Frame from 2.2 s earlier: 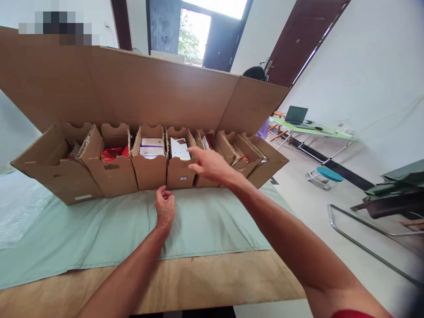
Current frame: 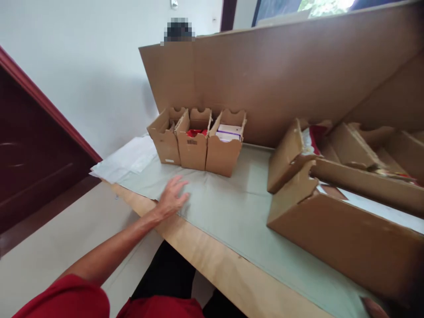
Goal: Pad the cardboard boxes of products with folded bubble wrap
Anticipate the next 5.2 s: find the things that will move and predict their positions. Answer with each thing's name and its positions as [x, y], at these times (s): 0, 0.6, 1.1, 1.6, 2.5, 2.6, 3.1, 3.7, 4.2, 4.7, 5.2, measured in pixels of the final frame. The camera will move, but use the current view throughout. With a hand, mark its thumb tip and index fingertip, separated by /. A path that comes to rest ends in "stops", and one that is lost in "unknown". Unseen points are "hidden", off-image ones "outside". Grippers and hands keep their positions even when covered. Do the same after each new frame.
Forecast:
bubble wrap sheet: [127, 158] [117, 153] [179, 199] [245, 272] [238, 251] [235, 251] [235, 245] [242, 252] [241, 251] [241, 252] [239, 245]
left hand: [187, 193]/[190, 184] [135, 165]/[135, 167] [207, 213]/[206, 215] [209, 269]/[218, 265] [197, 242]/[197, 245] [197, 237]/[192, 243] [200, 230]/[199, 216] [204, 227]/[202, 225] [207, 226]/[209, 211] [227, 207]/[239, 198] [215, 279]/[232, 279]

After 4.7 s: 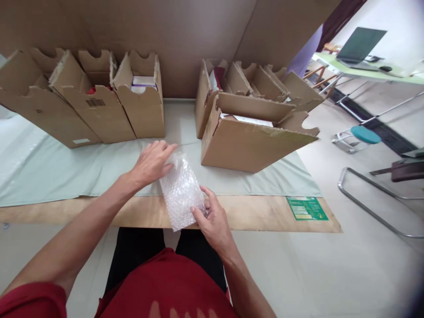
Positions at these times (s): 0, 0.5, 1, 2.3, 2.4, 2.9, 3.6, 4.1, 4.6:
bubble wrap sheet: [181, 190] [179, 187] [184, 187] [180, 206] [182, 210] [203, 223] [308, 116] [287, 122] [285, 126]
left hand: [166, 161]/[174, 149] [172, 221]/[183, 213] [172, 200]/[176, 191] [178, 208]/[171, 181] [180, 212]/[175, 182] [198, 217]/[199, 192] [233, 133]/[247, 119] stops
right hand: [193, 207]/[197, 187] [194, 207]/[191, 195] [193, 202]/[192, 187] [207, 196]/[205, 183] [206, 200]/[203, 183] [216, 222]/[222, 221] [321, 111]/[330, 109] [290, 121]/[290, 121] [283, 127]/[285, 123]

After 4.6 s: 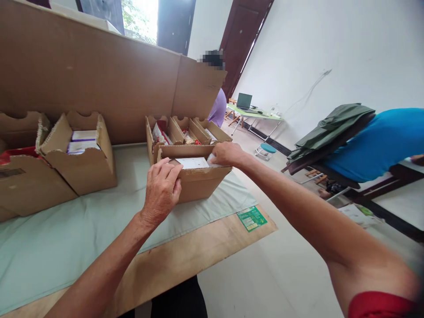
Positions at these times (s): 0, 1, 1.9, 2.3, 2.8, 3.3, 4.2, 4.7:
cardboard box with white product: [195, 173] [192, 177] [142, 216] [147, 208] [152, 194] [146, 184] [134, 154] [132, 146]
bubble wrap sheet: [213, 161] [213, 164] [181, 195] [179, 211] [170, 207] [153, 190] hidden hidden
left hand: [176, 177]/[183, 167] [177, 185]/[167, 168] [108, 269]/[90, 239] [98, 212]/[97, 195] [121, 202]/[110, 184] [123, 198]/[120, 176] [122, 182]/[122, 175] [124, 184]/[128, 183]
right hand: [211, 162]/[213, 159] [217, 178]/[212, 175] [188, 219]/[185, 209] [172, 253]/[182, 222] [174, 219]/[180, 202] [161, 214]/[165, 199] [148, 202]/[145, 181] [152, 196]/[146, 186]

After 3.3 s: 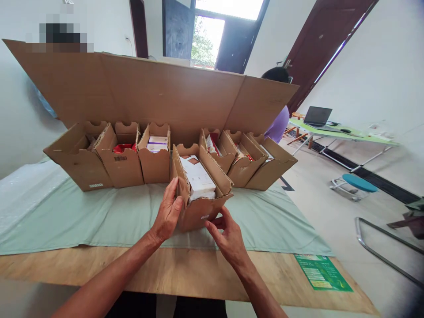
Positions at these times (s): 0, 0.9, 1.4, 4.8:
cardboard box with white product: [199, 189] [189, 161] [185, 155] [185, 155]
left hand: [180, 196]/[179, 177] [175, 182]/[175, 177] [175, 184]/[177, 185] outside
right hand: [206, 221]/[210, 209] [192, 207]/[192, 187] [196, 202]/[192, 192] unknown

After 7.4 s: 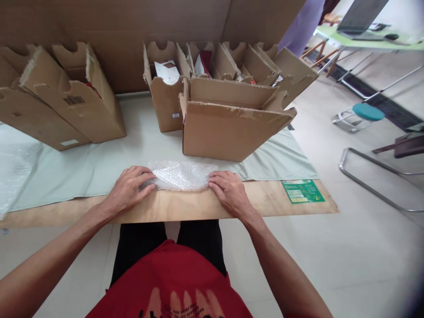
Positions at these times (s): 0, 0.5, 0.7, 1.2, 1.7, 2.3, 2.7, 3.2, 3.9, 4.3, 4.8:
cardboard box with purple and white products: [231, 122] [231, 122] [231, 122] [231, 122] [231, 122] [231, 122] [224, 129] [263, 115] stops
bubble wrap sheet: [182, 176] [179, 182] [179, 186] [189, 193] [186, 199] [183, 206] [183, 206] [183, 206] [181, 198] stops
left hand: [153, 184]/[156, 178] [149, 185]/[155, 175] [156, 193]/[161, 177] [177, 186]/[184, 184] [165, 171]/[164, 165] [173, 158]/[172, 144] [204, 147]/[197, 127] [210, 151]/[207, 126] [158, 202]/[156, 180] [151, 214]/[149, 187] [143, 194]/[149, 185]
right hand: [211, 182]/[206, 185] [216, 186]/[214, 191] [215, 188]/[213, 193] [217, 189]/[215, 194] [224, 168]/[223, 163] [240, 177]/[240, 168] [251, 146]/[253, 138] [275, 152]/[284, 142] [211, 193]/[209, 177] [211, 191]/[211, 176] [221, 188]/[215, 179]

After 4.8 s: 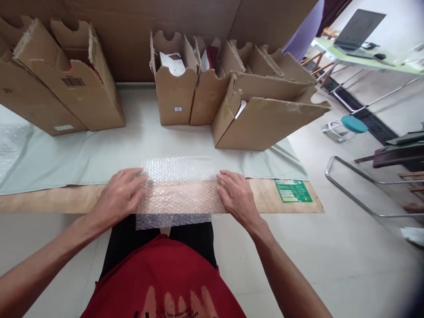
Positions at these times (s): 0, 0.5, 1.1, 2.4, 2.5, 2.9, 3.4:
bubble wrap sheet: [178, 192] [176, 183] [171, 197] [183, 169] [182, 170] [184, 174] [213, 163]
left hand: [141, 185]/[148, 176] [141, 161]/[142, 163] [121, 190]/[130, 188] [157, 188]/[165, 171] [147, 171]/[149, 161] [156, 167]/[151, 171] [175, 155]/[169, 160]
right hand: [219, 183]/[213, 175] [210, 159]/[207, 162] [209, 202]/[209, 198] [215, 191]/[208, 184] [224, 183]/[219, 178] [210, 173]/[212, 174] [256, 164]/[255, 148]

